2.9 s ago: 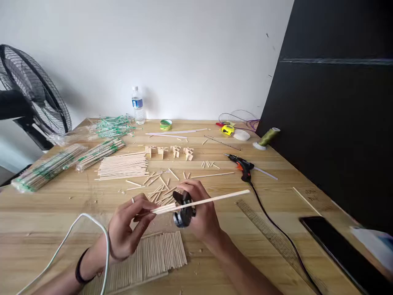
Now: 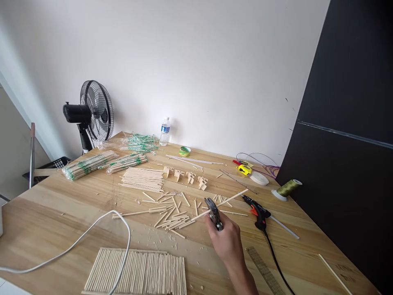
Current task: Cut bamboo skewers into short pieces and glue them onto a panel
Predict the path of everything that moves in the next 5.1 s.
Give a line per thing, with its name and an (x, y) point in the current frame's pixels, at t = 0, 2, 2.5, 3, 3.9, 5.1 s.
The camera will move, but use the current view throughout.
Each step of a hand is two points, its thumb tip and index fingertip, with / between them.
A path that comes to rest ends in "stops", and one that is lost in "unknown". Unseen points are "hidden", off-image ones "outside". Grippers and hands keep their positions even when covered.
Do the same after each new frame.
grey and black cutting pliers: (214, 215) (216, 209) (212, 208) (195, 212) (182, 210) (204, 199)
long bamboo skewer: (219, 205) (221, 200) (219, 198) (208, 195) (187, 182) (187, 194)
right hand: (206, 212)/(210, 225) (209, 209)/(211, 220) (208, 209)/(209, 219) (195, 216)/(198, 217) (182, 218)/(186, 213) (195, 205)/(194, 207)

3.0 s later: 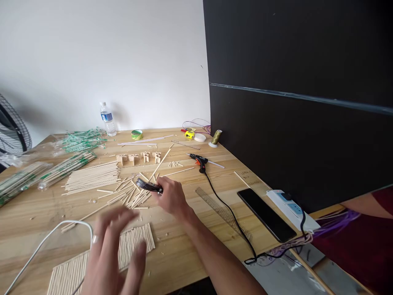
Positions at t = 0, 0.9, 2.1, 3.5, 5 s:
grey and black cutting pliers: (151, 187) (141, 191) (155, 173) (168, 178) (165, 182)
bamboo measuring stick with thick ends: (92, 214) (92, 214) (92, 214) (126, 194) (121, 199)
long bamboo skewer: (158, 168) (138, 165) (139, 176) (150, 185) (149, 189)
left hand: (137, 225)/(138, 200) (141, 187)/(142, 176) (124, 193)/(131, 199) (127, 199)/(129, 196) (127, 202)/(132, 201)
right hand: (152, 190)/(155, 190) (142, 198)/(146, 191) (148, 181)/(150, 183) (153, 180)/(153, 183) (149, 185)/(151, 189)

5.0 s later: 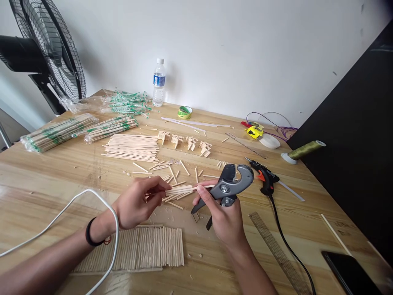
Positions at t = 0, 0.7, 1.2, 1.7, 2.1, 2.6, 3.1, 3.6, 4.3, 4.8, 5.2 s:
grey and black cutting pliers: (224, 190) (225, 192) (228, 190) (227, 191) (227, 191) (227, 196) (233, 196) (233, 199) (202, 215) (202, 205) (197, 190)
bamboo measuring stick with thick ends: (163, 193) (160, 194) (163, 195) (161, 195) (162, 195) (159, 195) (153, 192) (152, 194) (159, 203) (158, 206) (163, 201)
long bamboo skewer: (195, 188) (195, 190) (197, 190) (196, 190) (197, 190) (195, 192) (200, 192) (199, 193) (211, 211) (211, 206) (199, 184)
left hand: (165, 194)/(170, 193) (167, 194)/(167, 198) (165, 194)/(169, 199) (165, 193)/(169, 197) (165, 195)/(169, 197) (169, 194)/(170, 198) (163, 191)/(166, 195) (163, 194)/(166, 197) (166, 205)/(173, 209) (168, 205)/(172, 211) (172, 199)/(167, 205)
right hand: (199, 185)/(197, 188) (198, 187)/(197, 191) (200, 187)/(199, 190) (200, 187)/(199, 190) (200, 187)/(199, 190) (197, 190)/(196, 193) (213, 185)/(209, 184) (215, 187)/(211, 181) (198, 194)/(192, 187) (193, 193)/(190, 192) (192, 188)/(194, 196)

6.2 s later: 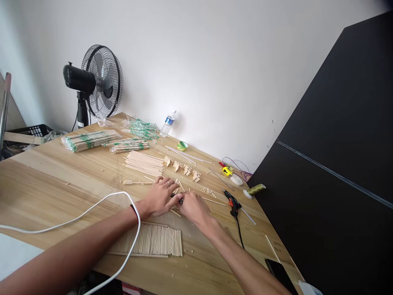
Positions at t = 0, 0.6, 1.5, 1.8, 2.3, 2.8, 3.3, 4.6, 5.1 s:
grey and black cutting pliers: (181, 199) (180, 195) (194, 188) (190, 191) (203, 197) (167, 204) (172, 202) (207, 199) (206, 199)
bamboo measuring stick with thick ends: (141, 183) (141, 183) (141, 183) (141, 183) (141, 183) (167, 177) (184, 174) (191, 196) (192, 196)
long bamboo skewer: (181, 186) (181, 187) (185, 185) (181, 194) hidden hidden hidden hidden hidden
left hand: (181, 195)/(181, 190) (178, 187)/(181, 184) (174, 187)/(171, 189) (177, 195)/(173, 195) (167, 183)/(165, 181) (158, 180)/(156, 182) (166, 177)/(164, 181) (185, 202)/(180, 207) (187, 201)/(181, 208)
right hand: (176, 202)/(180, 199) (180, 199)/(183, 193) (188, 191)/(188, 194) (181, 193)/(178, 196) (193, 194)/(187, 201) (173, 213)/(168, 199) (178, 204)/(174, 199) (193, 197)/(196, 195) (192, 198)/(194, 195)

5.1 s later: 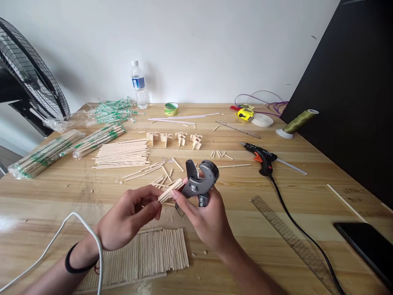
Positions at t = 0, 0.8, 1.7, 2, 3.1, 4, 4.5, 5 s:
grey and black cutting pliers: (198, 184) (197, 184) (202, 177) (213, 173) (206, 170) (201, 169) (205, 178) (210, 184)
bamboo measuring stick with thick ends: (156, 202) (155, 197) (150, 192) (133, 175) (100, 186) (48, 197) (71, 188) (70, 188)
left hand: (163, 202)/(163, 210) (161, 199)/(165, 201) (154, 189)/(160, 187) (140, 175)/(141, 173) (109, 185)/(104, 181) (60, 197)/(61, 190) (80, 187)/(84, 186) (82, 184)/(89, 183)
right hand: (173, 191)/(179, 183) (175, 189)/(178, 189) (182, 179)/(184, 181) (194, 170)/(196, 176) (189, 161)/(187, 169) (184, 165)/(181, 166) (200, 180)/(205, 186) (202, 186)/(209, 179)

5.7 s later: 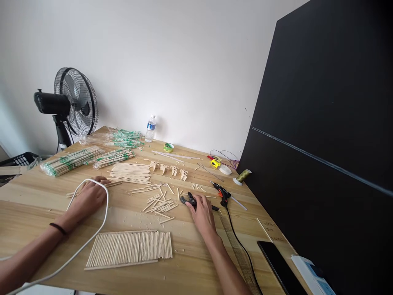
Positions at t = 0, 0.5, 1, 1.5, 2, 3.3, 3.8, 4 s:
short bamboo piece: (167, 220) (166, 220) (172, 226) (167, 239) (166, 242) (179, 228) (179, 225) (179, 224)
left hand: (110, 189)/(112, 185) (148, 262)/(163, 239) (142, 247)/(156, 224) (150, 247)/(163, 225) (146, 238)/(157, 224) (125, 177)/(127, 180) (152, 230)/(151, 237) (152, 237)/(153, 237)
right hand: (188, 200)/(190, 197) (173, 224)/(169, 221) (178, 229)/(176, 233) (170, 262)/(167, 239) (170, 251)/(163, 235) (184, 228)/(183, 232) (167, 230)/(168, 224) (166, 245)/(162, 244)

